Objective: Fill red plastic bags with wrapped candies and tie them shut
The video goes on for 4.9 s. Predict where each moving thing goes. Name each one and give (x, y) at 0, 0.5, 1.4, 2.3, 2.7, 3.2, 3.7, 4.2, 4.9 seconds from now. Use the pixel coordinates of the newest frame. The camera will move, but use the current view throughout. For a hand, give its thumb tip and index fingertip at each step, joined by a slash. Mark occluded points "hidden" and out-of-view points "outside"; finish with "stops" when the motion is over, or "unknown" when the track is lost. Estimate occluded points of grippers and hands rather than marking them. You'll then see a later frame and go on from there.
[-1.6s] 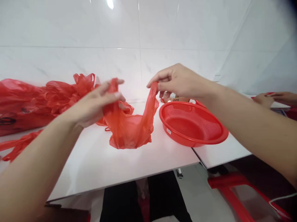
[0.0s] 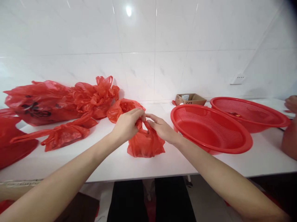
red plastic bag of candies: (146, 142) (144, 143) (147, 141) (144, 140) (144, 139) (135, 132) (25, 158) (67, 148) (67, 148)
bundle of crumpled red bags: (85, 99) (85, 99) (85, 99) (85, 99) (85, 99) (85, 99) (85, 99) (85, 99) (59, 108)
left hand: (136, 125)/(143, 123) (129, 135)/(131, 139) (136, 132)/(136, 133) (124, 137)/(124, 144) (123, 128)/(122, 125) (131, 130)/(128, 133) (3, 152)/(10, 151) (51, 125)/(48, 122) (57, 122)/(46, 121)
right hand: (146, 119)/(141, 118) (157, 123)/(159, 129) (153, 128)/(155, 128) (159, 125)/(159, 126) (159, 124)/(159, 126) (162, 122)/(163, 122) (159, 126)/(161, 124) stops

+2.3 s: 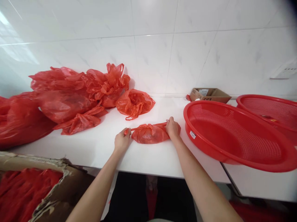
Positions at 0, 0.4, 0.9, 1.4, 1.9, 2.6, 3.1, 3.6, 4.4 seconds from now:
red plastic bag of candies: (151, 134) (150, 133) (141, 126) (42, 137) (79, 131) stops
open red bag of spare bags: (135, 103) (135, 103) (135, 103) (135, 103) (135, 103) (135, 103) (132, 104) (149, 110) (156, 117)
bundle of crumpled red bags: (95, 86) (95, 86) (95, 86) (95, 86) (95, 86) (70, 94) (50, 86) (59, 52) (84, 48)
left hand: (130, 129)/(130, 136) (129, 120)/(129, 116) (137, 124)/(134, 126) (20, 131)/(27, 130) (64, 109)/(61, 106) (70, 107)/(61, 105) (51, 98)/(42, 95) (62, 70)/(52, 68) (79, 61)/(73, 60)
right hand: (168, 120)/(168, 122) (168, 119)/(168, 122) (173, 118)/(173, 117) (169, 122)/(170, 120) (168, 122)/(170, 121) (167, 121)/(169, 121) (142, 106)/(145, 98) (161, 107)/(162, 107) (117, 100)/(117, 93)

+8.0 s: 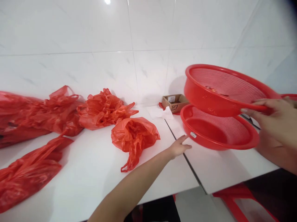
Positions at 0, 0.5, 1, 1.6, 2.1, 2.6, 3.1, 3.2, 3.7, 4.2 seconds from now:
thin red plastic bag: (133, 154) (135, 144) (116, 139) (109, 179) (119, 195) (120, 179) (134, 188) (129, 181) (123, 175) (133, 166)
red plastic colander basket: (218, 129) (228, 123) stops
red plastic colander basket: (230, 91) (184, 129) (178, 129) stops
dark red and silver wrapped candy: hidden (175, 134) (175, 134) (175, 134) (175, 134) (175, 134) (176, 131) (173, 128) (130, 151) (126, 142)
left hand: (194, 149)/(190, 136) (143, 150)/(146, 145) (113, 149)/(115, 143) (104, 190)/(106, 186) (113, 193)/(117, 182) (89, 182)/(91, 181) (103, 190)/(106, 186) (99, 184)/(100, 181) (109, 181)/(113, 178) (119, 139)/(120, 147)
right hand: (245, 108)/(247, 109) (212, 147)/(211, 145) (188, 154)/(191, 143) (129, 170)/(128, 171) (123, 176)/(123, 172) (156, 169)/(153, 167) (176, 134)/(175, 130) (172, 130)/(170, 127) (126, 148)/(124, 149) (123, 137)/(127, 141)

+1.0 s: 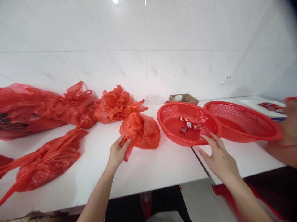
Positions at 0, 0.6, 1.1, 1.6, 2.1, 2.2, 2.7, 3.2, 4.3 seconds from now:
thin red plastic bag: (131, 131) (130, 164) (143, 175) (140, 164) (150, 174) (145, 168) (141, 161) (149, 154) (149, 154)
dark red and silver wrapped candy: (184, 130) (184, 130) (184, 130) (184, 130) (185, 127) (183, 124) (147, 141) (140, 134) (140, 138)
left hand: (130, 139)/(130, 135) (126, 172)/(126, 170) (135, 174)/(138, 165) (110, 166)/(111, 166) (123, 174)/(124, 171) (119, 169)/(118, 166) (130, 164)/(132, 164) (136, 130)/(136, 138) (135, 135)/(135, 143)
right hand: (200, 146)/(202, 136) (148, 156)/(146, 157) (147, 159)/(145, 156) (174, 155)/(169, 155) (185, 129)/(184, 126) (182, 125)/(181, 122) (148, 135)/(144, 137) (140, 128)/(142, 132) (140, 131)/(142, 140)

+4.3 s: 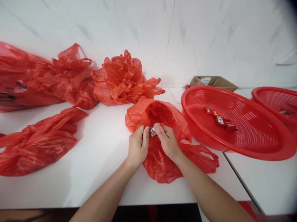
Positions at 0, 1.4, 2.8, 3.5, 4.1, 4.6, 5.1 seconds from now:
thin red plastic bag: (169, 162) (169, 162) (170, 180) (190, 200) (195, 194) (199, 188) (194, 195)
dark red and silver wrapped candy: (153, 131) (152, 129) (170, 165) (177, 154) (177, 154) (177, 154) hidden
small red and gold wrapped candies: (211, 112) (211, 112) (211, 112) (211, 112) (211, 113) (202, 148) (189, 173)
left hand: (147, 127)/(146, 139) (146, 128)/(143, 139) (149, 169)/(155, 168) (116, 207)/(124, 161) unknown
right hand: (156, 123)/(157, 136) (154, 126)/(153, 136) (167, 167)/(168, 169) (220, 160)/(206, 148) (207, 98)/(210, 103) (227, 165)/(224, 150) (204, 187)/(200, 172)

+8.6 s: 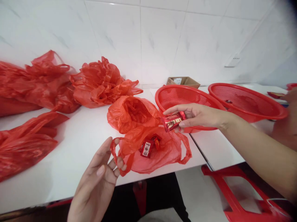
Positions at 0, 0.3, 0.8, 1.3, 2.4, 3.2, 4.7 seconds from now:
thin red plastic bag: (153, 151) (149, 151) (149, 152) (148, 152) (146, 155) (139, 175) (122, 166)
red plastic colander basket: (190, 106) (190, 106) (197, 111) (195, 113) (205, 126) stops
red candy with gold lettering: (174, 121) (151, 155) (151, 155) (151, 155) (151, 155) hidden hidden
left hand: (103, 161)/(110, 141) (99, 163)/(105, 142) (112, 161)/(107, 144) (112, 162)/(100, 147) (113, 172)/(112, 169) (33, 133)/(44, 135) (72, 140)/(78, 121)
right hand: (180, 126)/(164, 115) (170, 131)/(157, 113) (177, 138)/(175, 131) (181, 122)/(175, 119) (166, 135)/(158, 133) (223, 97)/(216, 97) (150, 146)/(137, 137)

